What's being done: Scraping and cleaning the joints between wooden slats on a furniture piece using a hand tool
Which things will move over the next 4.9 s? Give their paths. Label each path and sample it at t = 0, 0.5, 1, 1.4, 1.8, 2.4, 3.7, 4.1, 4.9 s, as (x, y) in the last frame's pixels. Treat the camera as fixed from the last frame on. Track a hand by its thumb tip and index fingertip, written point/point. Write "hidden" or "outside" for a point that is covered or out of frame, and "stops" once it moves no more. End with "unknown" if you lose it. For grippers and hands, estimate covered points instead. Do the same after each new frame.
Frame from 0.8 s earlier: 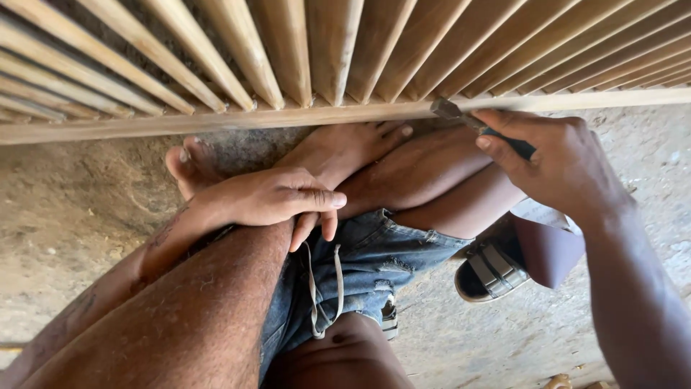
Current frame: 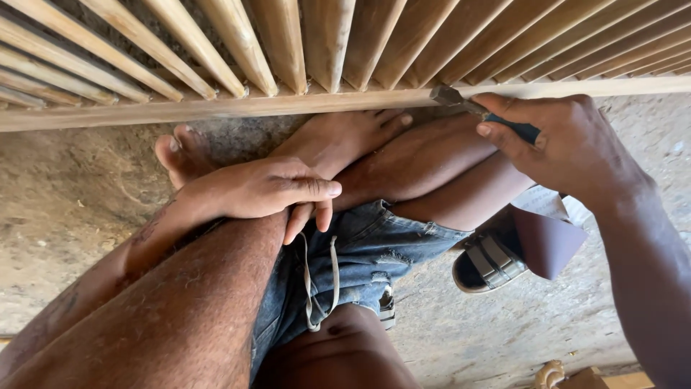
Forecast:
chisel with dark blue handle: (493, 118) (478, 116) (484, 118) (475, 120) (470, 130) (469, 140) (455, 119) (463, 129) (491, 136)
right hand: (485, 135)/(482, 104) (470, 130)/(467, 99) (477, 136)/(473, 105) (466, 136)/(470, 107) (466, 139)/(464, 116) (468, 148)/(456, 124) (450, 134)/(443, 105) (460, 137)/(454, 111) (489, 149)/(502, 117)

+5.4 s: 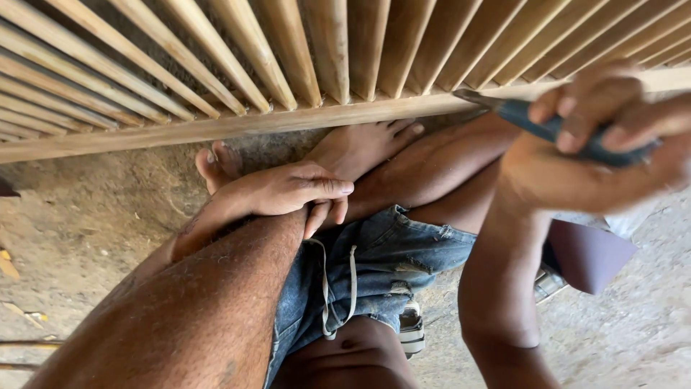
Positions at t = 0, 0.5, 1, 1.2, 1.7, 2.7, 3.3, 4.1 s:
chisel with dark blue handle: (545, 122) (479, 86) (490, 72) (481, 72) (476, 68) (465, 60) (546, 151) (530, 190)
left hand: (345, 183)/(335, 223) (337, 182)/(330, 222) (323, 181)/(320, 227) (320, 178)/(316, 225) (347, 187)/(330, 222) (352, 179)/(332, 213) (399, 99)/(405, 89) (428, 54)/(435, 49)
right hand: (677, 150)/(615, 130) (564, 45)/(524, 69) (598, 26)/(541, 49) (572, 32)/(527, 53) (448, 43)/(446, 81) (447, 46)/(432, 73) (669, 118)/(619, 142) (630, 181)/(599, 199)

